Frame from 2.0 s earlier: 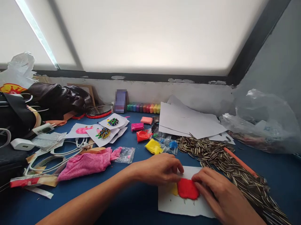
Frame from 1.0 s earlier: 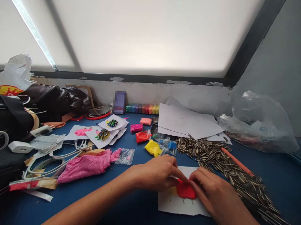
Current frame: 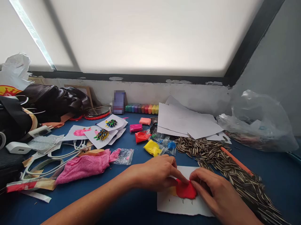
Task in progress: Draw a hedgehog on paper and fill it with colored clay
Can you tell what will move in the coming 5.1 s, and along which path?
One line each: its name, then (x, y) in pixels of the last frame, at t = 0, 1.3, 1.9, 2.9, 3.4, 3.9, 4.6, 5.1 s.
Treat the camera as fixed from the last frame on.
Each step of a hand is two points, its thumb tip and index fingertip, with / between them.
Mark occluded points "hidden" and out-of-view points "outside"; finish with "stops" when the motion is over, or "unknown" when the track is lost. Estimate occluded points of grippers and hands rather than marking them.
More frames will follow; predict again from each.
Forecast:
left hand: (178, 186)/(189, 185) (179, 189)/(189, 186) (180, 189)/(191, 188) (178, 184)/(192, 185) (181, 176)/(188, 170) (188, 211)/(194, 173) (187, 210)/(195, 177) (189, 212)/(197, 194)
right hand: (193, 179)/(190, 188) (195, 183)/(188, 189) (197, 186)/(195, 194) (198, 184)/(189, 189) (202, 186)/(200, 196) (200, 188)/(194, 195) (196, 180)/(195, 188) (197, 175)/(196, 183)

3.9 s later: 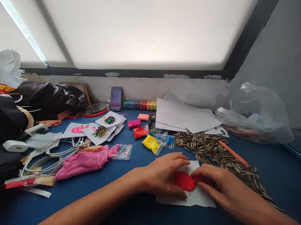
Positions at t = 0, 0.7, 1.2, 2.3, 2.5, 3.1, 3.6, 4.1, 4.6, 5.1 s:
left hand: (186, 202)/(192, 166) (185, 200)/(193, 170) (186, 202)/(195, 185) (194, 165)/(187, 168) (188, 157)/(186, 167) (198, 171)/(190, 187) (196, 173)/(187, 182) (174, 153)/(177, 156) (177, 155)/(174, 161) (177, 157)/(176, 161)
right hand: (198, 180)/(192, 186) (194, 173)/(193, 180) (195, 168)/(193, 175) (192, 169)/(193, 170) (191, 170)/(193, 179) (190, 174)/(185, 176) (188, 175)/(188, 183) (183, 172)/(178, 179) (180, 168)/(175, 176) (184, 173)/(172, 178)

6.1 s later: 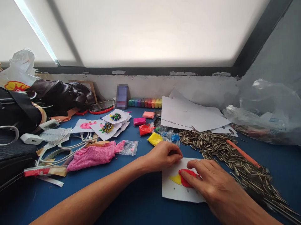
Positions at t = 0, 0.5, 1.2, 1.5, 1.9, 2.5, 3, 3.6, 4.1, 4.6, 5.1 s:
left hand: (181, 158)/(183, 162) (179, 158)/(183, 162) (180, 158)/(183, 162) (179, 159)/(183, 162) (180, 159)/(183, 162) (180, 159)/(183, 162) (180, 159)/(183, 162) (182, 159)/(184, 163) (181, 160)/(184, 163) (181, 161)/(185, 163) (204, 169)/(197, 172)
right hand: (193, 176)/(183, 177) (194, 173)/(180, 175) (198, 176)/(183, 179) (200, 177)/(180, 177) (204, 176)/(185, 177) (202, 175)/(184, 174) (201, 179)/(182, 177) (211, 174)/(198, 174) (210, 185)/(198, 186) (209, 182)/(199, 185) (200, 174)/(198, 171)

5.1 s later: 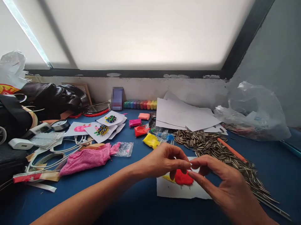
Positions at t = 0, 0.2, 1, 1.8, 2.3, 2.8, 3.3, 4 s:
left hand: (195, 165)/(189, 169) (200, 166)/(194, 174) (199, 164)/(193, 171) (199, 166)/(191, 174) (182, 153)/(179, 156) (180, 157)/(179, 160) (179, 160)/(179, 163) (176, 160)/(182, 162)
right hand: (191, 170)/(190, 168) (192, 170)/(189, 168) (195, 170)/(189, 165) (196, 170)/(189, 170) (193, 165)/(191, 170) (190, 166)/(187, 170) (188, 166)/(186, 173) (197, 167)/(191, 173)

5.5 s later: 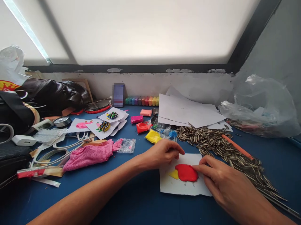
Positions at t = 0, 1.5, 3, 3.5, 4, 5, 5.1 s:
left hand: (179, 153)/(185, 157) (189, 189)/(176, 171) (187, 192)/(177, 171) stops
right hand: (203, 172)/(192, 174) (202, 172)/(188, 172) (209, 179)/(195, 177) (212, 181)/(195, 175) (212, 180)/(194, 174) (220, 188)/(193, 171) (220, 188)/(194, 171)

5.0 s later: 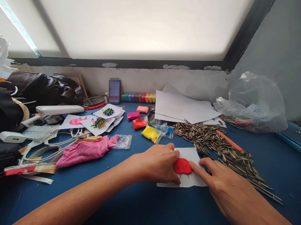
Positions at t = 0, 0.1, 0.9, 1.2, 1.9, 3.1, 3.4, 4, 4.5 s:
right hand: (213, 180)/(188, 165) (213, 180)/(189, 165) (220, 183)/(192, 167) (219, 185)/(191, 168) (196, 168)/(196, 170) (208, 177)/(191, 173) (211, 179)/(190, 172) (206, 181)/(185, 172) (204, 182)/(182, 172)

